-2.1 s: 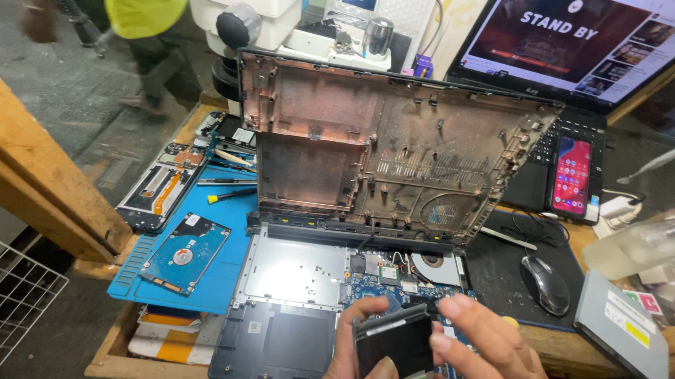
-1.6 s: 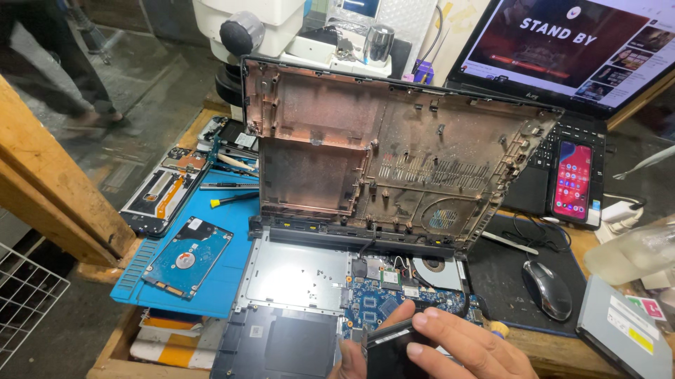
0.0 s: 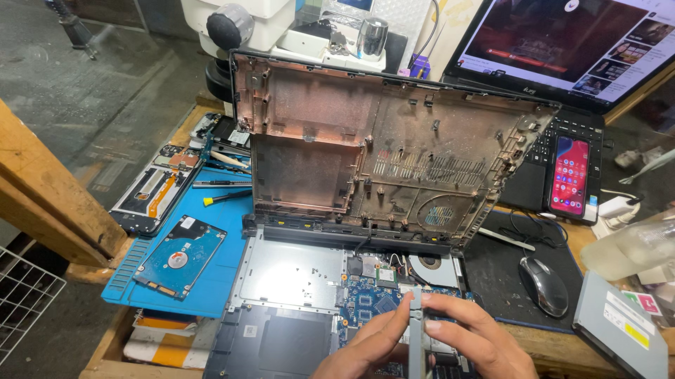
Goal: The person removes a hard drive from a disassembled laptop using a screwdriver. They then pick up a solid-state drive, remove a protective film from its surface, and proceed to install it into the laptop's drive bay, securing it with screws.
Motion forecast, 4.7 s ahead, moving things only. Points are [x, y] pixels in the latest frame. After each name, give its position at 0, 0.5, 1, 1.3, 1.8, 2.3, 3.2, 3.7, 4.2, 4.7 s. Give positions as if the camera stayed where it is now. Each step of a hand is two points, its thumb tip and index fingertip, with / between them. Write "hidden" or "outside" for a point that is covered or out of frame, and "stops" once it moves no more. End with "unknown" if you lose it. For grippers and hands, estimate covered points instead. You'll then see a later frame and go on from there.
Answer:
black SSD with metal mounting bracket: [417, 337] [420, 333] [422, 338] [408, 341] [409, 345] [408, 348] [414, 346] [408, 345] [418, 355] [354, 357]
left hand: [405, 365]/[415, 305] [401, 363]/[411, 303] [399, 369]/[411, 308] [415, 367]/[400, 299] [411, 355]/[407, 303] [405, 356]/[415, 315] [412, 357]/[413, 314] [410, 359]/[412, 312] [399, 375]/[410, 338] [345, 369]/[363, 337]
right hand: [440, 361]/[433, 323] [444, 353]/[435, 313] [453, 346]/[443, 311] [442, 355]/[437, 320] [437, 359]/[432, 331] [431, 363]/[427, 346] [427, 361]/[434, 333] [424, 360]/[438, 321] [446, 357]/[441, 327] outside/[421, 351]

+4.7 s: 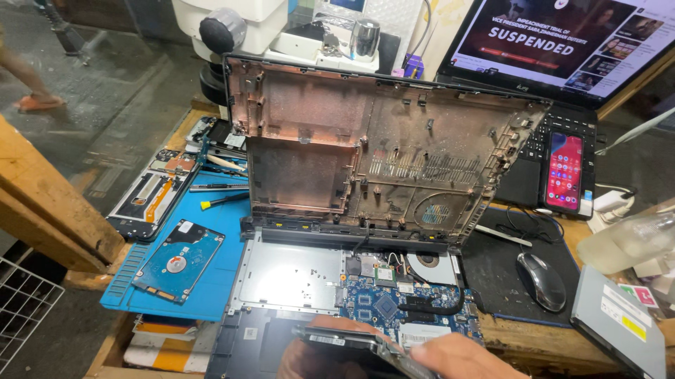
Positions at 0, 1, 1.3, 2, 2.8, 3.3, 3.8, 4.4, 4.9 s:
black SSD with metal mounting bracket: [353, 356] [408, 366] [405, 370] [403, 371] [399, 376] [384, 370] [361, 364] [385, 376] [304, 311]
blue screwdriver with yellow cap: hidden hidden hidden hidden hidden [477, 367] [477, 367] [477, 367] [571, 316]
left hand: [344, 367]/[362, 335] [366, 378]/[379, 359] [351, 376]/[367, 363] [354, 378]/[365, 363] outside/[368, 365] [361, 371]/[375, 363] [340, 364]/[340, 305] [361, 377]/[377, 369] [261, 325]/[269, 299]
right hand: [438, 378]/[420, 348] outside/[442, 364] outside/[442, 356] outside/[439, 373] outside/[419, 374] outside/[414, 371] [423, 371]/[420, 360] outside/[409, 359] [571, 314]/[573, 314]

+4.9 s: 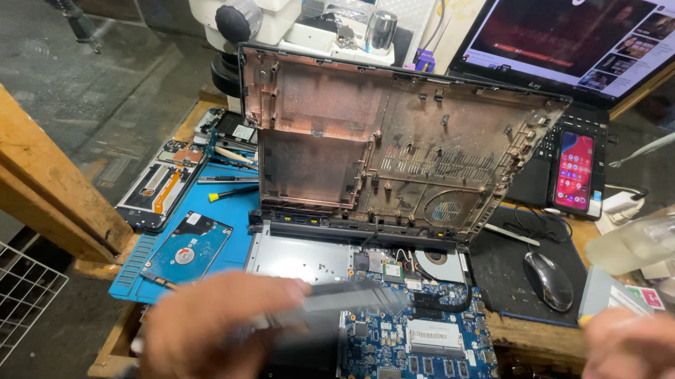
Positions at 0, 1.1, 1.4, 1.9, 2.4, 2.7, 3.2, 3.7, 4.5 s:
black SSD with metal mounting bracket: [322, 307] [269, 255] [254, 246] [253, 272] [274, 279] [282, 274] [303, 277] [309, 271] [301, 275]
blue screwdriver with yellow cap: [587, 320] [499, 234] [514, 255] [312, 155] [251, 135] [247, 118] [266, 144] [290, 164] [251, 173]
left hand: [278, 320]/[288, 295] [254, 262]/[249, 240] [242, 255]/[235, 236] [241, 273]/[239, 256] [259, 283]/[259, 263] [266, 285]/[264, 257] [286, 292]/[291, 254] [305, 278]/[297, 260] [297, 278]/[288, 264]
right hand: [580, 317]/[582, 317] [508, 268]/[528, 249] [514, 303]/[523, 267] [377, 268]/[378, 237] [355, 274]/[356, 235] [360, 270]/[364, 234] [370, 257]/[389, 222] [371, 253]/[403, 200] [405, 260]/[366, 264]

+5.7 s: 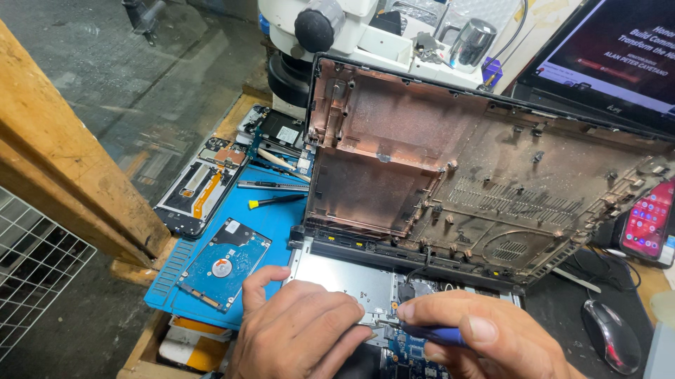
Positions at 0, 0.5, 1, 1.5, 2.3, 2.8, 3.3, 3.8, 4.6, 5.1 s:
blue screwdriver with yellow cap: [438, 334] [425, 329] [406, 319] [413, 308] [420, 312] [406, 321] [408, 324] [407, 327] [413, 326] [407, 332]
left hand: [365, 334]/[357, 314] [364, 333]/[356, 315] [364, 334]/[358, 316] [363, 335]/[357, 320] [362, 334]/[363, 311] [365, 340]/[366, 314] [362, 341]/[366, 319] [365, 342]/[367, 319] [360, 341]/[363, 323] [366, 340]/[369, 325]
right hand: [482, 315]/[424, 314] [422, 332]/[450, 318] [397, 331]/[418, 284] [409, 328]/[421, 282] [434, 321]/[439, 283] [399, 330]/[417, 295] [394, 341]/[418, 296] [380, 350]/[415, 297] [426, 335]/[428, 297] [385, 350]/[425, 306]

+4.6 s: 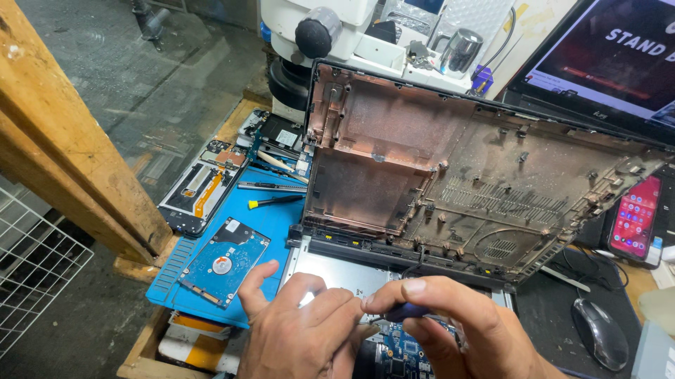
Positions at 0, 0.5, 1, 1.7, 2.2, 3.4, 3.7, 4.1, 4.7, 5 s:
black SSD with metal mounting bracket: [365, 324] [368, 327] [368, 328] [367, 326] [369, 325] [362, 325] [269, 300] [266, 303] [259, 318] [313, 353]
blue screwdriver with yellow cap: [405, 312] [399, 316] [399, 312] [401, 312] [403, 314] [528, 312] [426, 286] [401, 289] [396, 290] [426, 297]
left hand: [356, 332]/[359, 314] [361, 331]/[365, 315] [360, 332]/[365, 312] [359, 331]/[364, 311] [360, 332]/[365, 310] [354, 327]/[355, 301] [223, 277]/[241, 252] [256, 285]/[250, 239] [251, 322]/[284, 273] [299, 378]/[322, 306]
right hand: [417, 322]/[418, 283] [379, 334]/[415, 290] [407, 335]/[419, 293] [380, 343]/[419, 287] [385, 338]/[424, 292] [461, 309]/[524, 258] [418, 298]/[447, 257] [399, 302]/[415, 261] [391, 305]/[407, 263] [423, 309]/[454, 269]

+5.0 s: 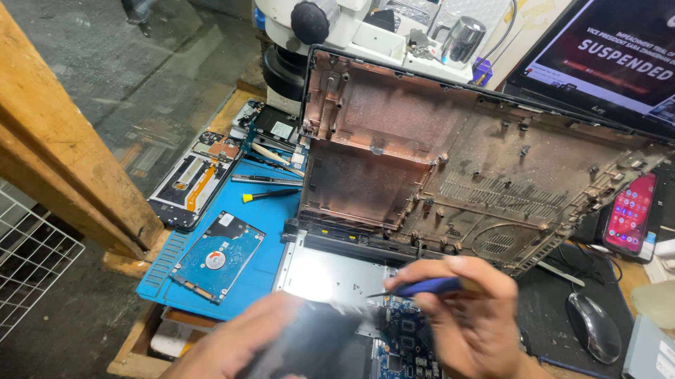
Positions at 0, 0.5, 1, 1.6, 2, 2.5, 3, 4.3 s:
black SSD with metal mounting bracket: [311, 342] [351, 371] [363, 372] [370, 368] [376, 366] [373, 367] [372, 371] [370, 364]
blue screwdriver with yellow cap: [427, 287] [460, 372] [466, 378] [446, 374] [439, 372] [444, 374] [475, 371] [448, 362]
left hand: [297, 367]/[321, 296] [326, 366]/[345, 351] outside/[338, 362] [381, 376]/[359, 357] [380, 377]/[363, 358] [369, 371]/[367, 352] outside/[343, 367] outside/[335, 369]
right hand: [424, 300]/[457, 260] [553, 359]/[464, 354] [557, 352]/[458, 361] [552, 363]/[456, 362] [476, 378]/[437, 356] outside/[457, 354] [556, 346]/[463, 352] [470, 357]/[434, 348]

